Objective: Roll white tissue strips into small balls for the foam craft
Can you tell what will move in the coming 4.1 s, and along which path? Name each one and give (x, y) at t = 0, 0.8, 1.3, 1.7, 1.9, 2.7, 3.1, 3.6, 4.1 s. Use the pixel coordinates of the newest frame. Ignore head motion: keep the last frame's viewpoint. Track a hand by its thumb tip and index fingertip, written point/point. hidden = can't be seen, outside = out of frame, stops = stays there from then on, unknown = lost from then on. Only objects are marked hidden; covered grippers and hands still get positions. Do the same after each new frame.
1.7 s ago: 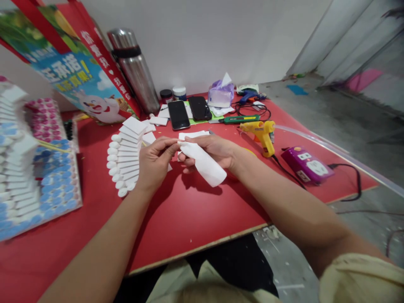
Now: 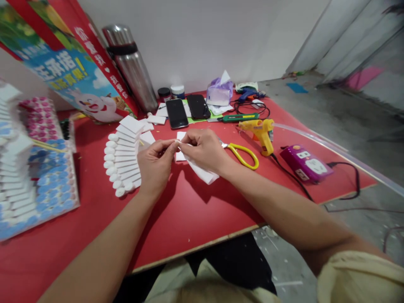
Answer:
white tissue strip: (199, 168) (198, 166) (199, 161) (200, 165) (201, 162) (186, 144) (184, 144) (193, 154) (199, 157)
right hand: (180, 144)/(183, 151) (180, 142)/(182, 150) (181, 129)/(183, 147) (180, 138)/(175, 148) (178, 137)/(180, 146) (176, 140)/(182, 149) (178, 144)/(181, 149) (174, 136)/(180, 147) (178, 140)/(179, 147)

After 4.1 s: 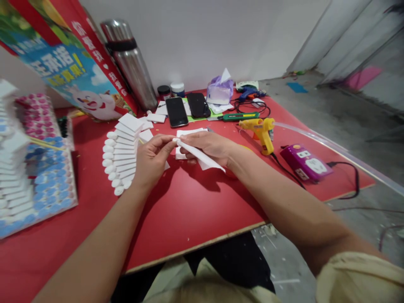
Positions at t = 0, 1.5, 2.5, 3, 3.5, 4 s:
white tissue strip: (199, 156) (203, 162) (202, 163) (199, 161) (199, 156) (179, 146)
right hand: (178, 139)/(179, 145) (181, 144)/(184, 149) (181, 146)/(183, 152) (184, 132)/(176, 149) (175, 141)/(181, 150) (181, 145)/(183, 153)

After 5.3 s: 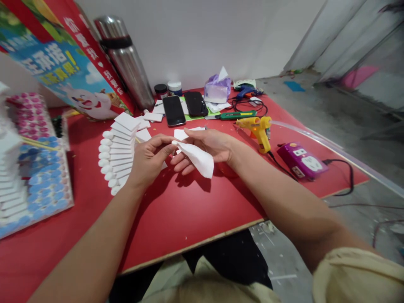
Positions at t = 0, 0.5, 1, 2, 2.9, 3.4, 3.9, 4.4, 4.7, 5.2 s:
white tissue strip: (196, 158) (192, 152) (174, 143) (178, 142) (189, 150) (183, 145) (184, 151) (182, 147) (191, 152) (191, 149)
left hand: (176, 144)/(179, 143) (177, 144)/(177, 142) (177, 145)/(174, 142) (180, 145)/(179, 141) (179, 145)/(177, 141) (180, 145)/(175, 142) (183, 155)/(175, 146) (176, 143)/(178, 137) stops
right hand: (183, 129)/(176, 149) (174, 145)/(176, 147) (177, 144)/(181, 149) (181, 143)/(182, 147) (179, 144)/(183, 146) (179, 142)/(181, 147) (176, 151)/(180, 153) (173, 139)/(180, 145) (182, 124)/(174, 144) (175, 133)/(178, 146)

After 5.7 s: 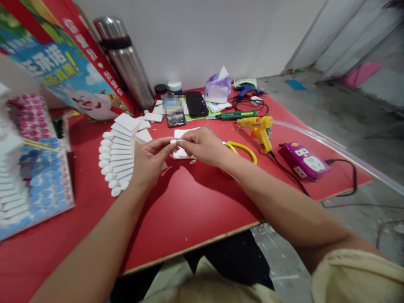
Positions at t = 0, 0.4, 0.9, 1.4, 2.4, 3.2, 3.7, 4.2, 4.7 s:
white tissue strip: (175, 142) (174, 144) (175, 145) (176, 142) (186, 147) (176, 146) (175, 149) (187, 152) (177, 149)
left hand: (177, 144)/(177, 139) (179, 147)/(175, 141) (180, 149)/(177, 142) (178, 145)/(179, 139) (180, 145)/(180, 143) (181, 148)/(175, 145) stops
right hand: (177, 142)/(184, 153) (179, 146)/(185, 155) (181, 146)/(186, 156) (180, 143)/(183, 151) (179, 138)/(183, 149) (181, 147)/(190, 157) (184, 150)/(186, 157) (179, 135)/(178, 149) (176, 149)/(181, 155)

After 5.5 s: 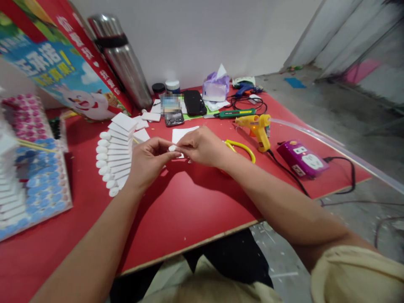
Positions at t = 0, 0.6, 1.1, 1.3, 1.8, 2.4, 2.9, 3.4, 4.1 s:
white tissue strip: (173, 148) (174, 145) (183, 144) (182, 146) (176, 145) (175, 145) (174, 148) (180, 146) (175, 147)
right hand: (176, 148)/(180, 156) (179, 146)/(182, 152) (180, 127)/(177, 143) (174, 137)/(179, 149) (179, 145)/(176, 150) (181, 144)/(179, 151) (180, 147)/(182, 153) (174, 138)/(178, 150) (178, 146)/(179, 153)

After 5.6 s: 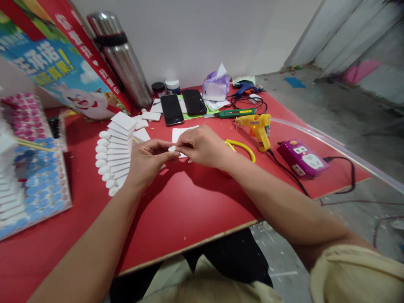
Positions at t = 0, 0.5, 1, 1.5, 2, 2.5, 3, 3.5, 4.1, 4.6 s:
white tissue strip: (172, 149) (173, 146) (179, 145) (177, 146) (177, 142) (175, 143) (176, 142) (173, 145) (172, 143) (173, 146)
left hand: (180, 153)/(174, 147) (181, 151)/(174, 140) (175, 145)/(178, 139) (175, 145)/(177, 138) (172, 144)/(177, 136) (175, 146)/(180, 139) (177, 145)/(178, 141) stops
right hand: (179, 147)/(178, 153) (179, 146)/(179, 151) (179, 130)/(180, 144) (174, 141)/(178, 146) (175, 133)/(177, 145) (174, 144)/(180, 147) (179, 142)/(182, 146) (179, 145)/(179, 146) (174, 135)/(179, 143) (178, 144)/(179, 147)

